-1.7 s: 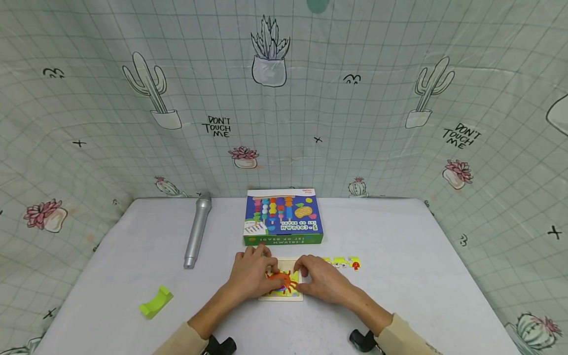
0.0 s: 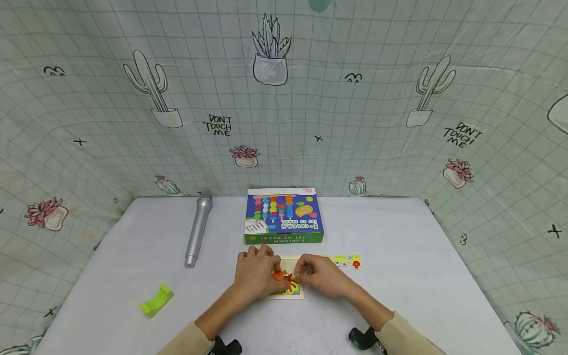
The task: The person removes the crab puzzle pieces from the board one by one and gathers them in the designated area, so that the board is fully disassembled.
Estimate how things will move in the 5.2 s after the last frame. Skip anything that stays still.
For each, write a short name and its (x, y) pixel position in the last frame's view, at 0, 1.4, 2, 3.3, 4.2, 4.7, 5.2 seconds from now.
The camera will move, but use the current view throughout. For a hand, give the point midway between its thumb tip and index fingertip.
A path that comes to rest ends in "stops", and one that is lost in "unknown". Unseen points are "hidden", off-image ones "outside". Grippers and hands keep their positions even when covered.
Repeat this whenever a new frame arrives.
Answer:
crab puzzle edge piece, orange and yellow: (291, 278) (342, 283) (353, 282) (358, 276) stops
right hand: (299, 275) (347, 278) (358, 276) (362, 269) (362, 270) (362, 269) (363, 274)

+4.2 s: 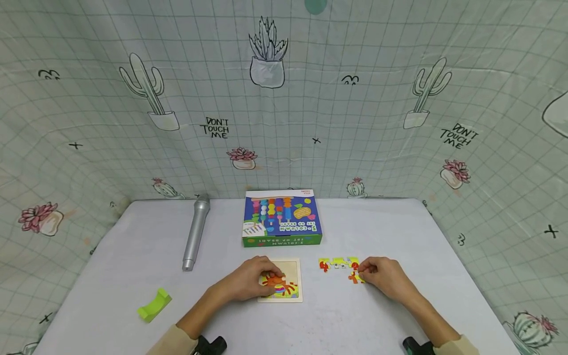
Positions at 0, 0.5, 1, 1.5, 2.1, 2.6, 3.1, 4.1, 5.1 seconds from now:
right hand: (361, 271) (360, 271) (361, 276) (328, 273) (288, 275) (284, 275) stops

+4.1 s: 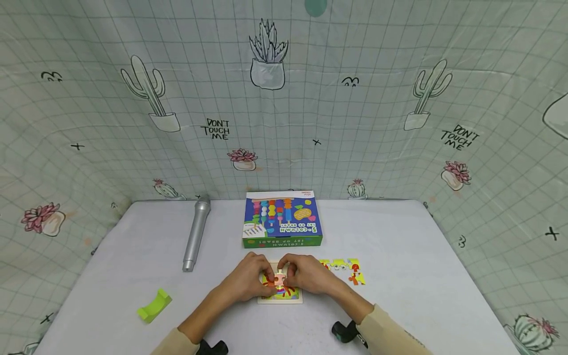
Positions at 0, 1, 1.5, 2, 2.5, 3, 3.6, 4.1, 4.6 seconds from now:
orange crab body puzzle piece: (280, 279) (280, 280) (282, 281) (309, 280) (335, 282) (341, 282) stops
right hand: (284, 275) (284, 272) (287, 270) (314, 270) (340, 272) (343, 273) stops

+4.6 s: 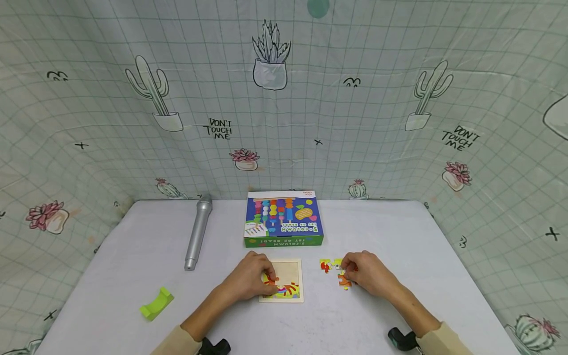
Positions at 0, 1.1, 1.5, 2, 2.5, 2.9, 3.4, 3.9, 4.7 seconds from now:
crab puzzle edge piece, orange and yellow: (268, 280) (268, 280) (268, 280) (268, 280) (270, 278) (270, 280) (270, 278) (304, 276) (327, 280)
right hand: (346, 270) (302, 274) (281, 279) (277, 277) (278, 275) (275, 276) (275, 274) (310, 271) (332, 273)

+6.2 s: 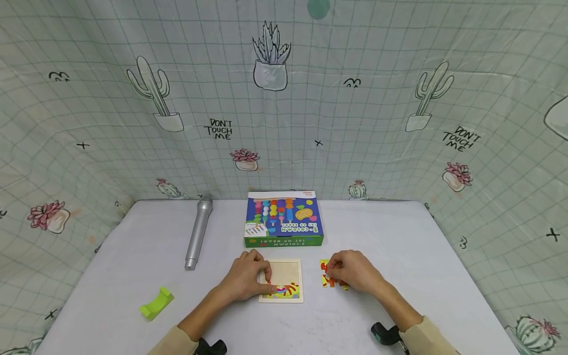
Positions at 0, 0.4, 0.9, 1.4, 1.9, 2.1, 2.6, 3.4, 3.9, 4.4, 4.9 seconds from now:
yellow corner puzzle piece with crab legs: (269, 295) (269, 295) (269, 295) (269, 295) (270, 288) (270, 288) (272, 283) (328, 294) stops
right hand: (330, 272) (304, 275) (275, 283) (274, 283) (273, 281) (273, 282) (277, 273) (330, 284) stops

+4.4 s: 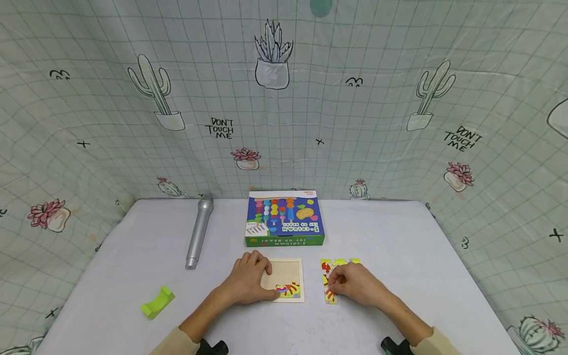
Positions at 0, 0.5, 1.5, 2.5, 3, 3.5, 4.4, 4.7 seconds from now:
rainbow-striped puzzle piece: (283, 292) (283, 292) (283, 292) (282, 291) (283, 291) (282, 289) (294, 288) (319, 284)
right hand: (331, 285) (331, 287) (285, 290) (286, 289) (286, 288) (288, 285) (300, 281) (324, 278)

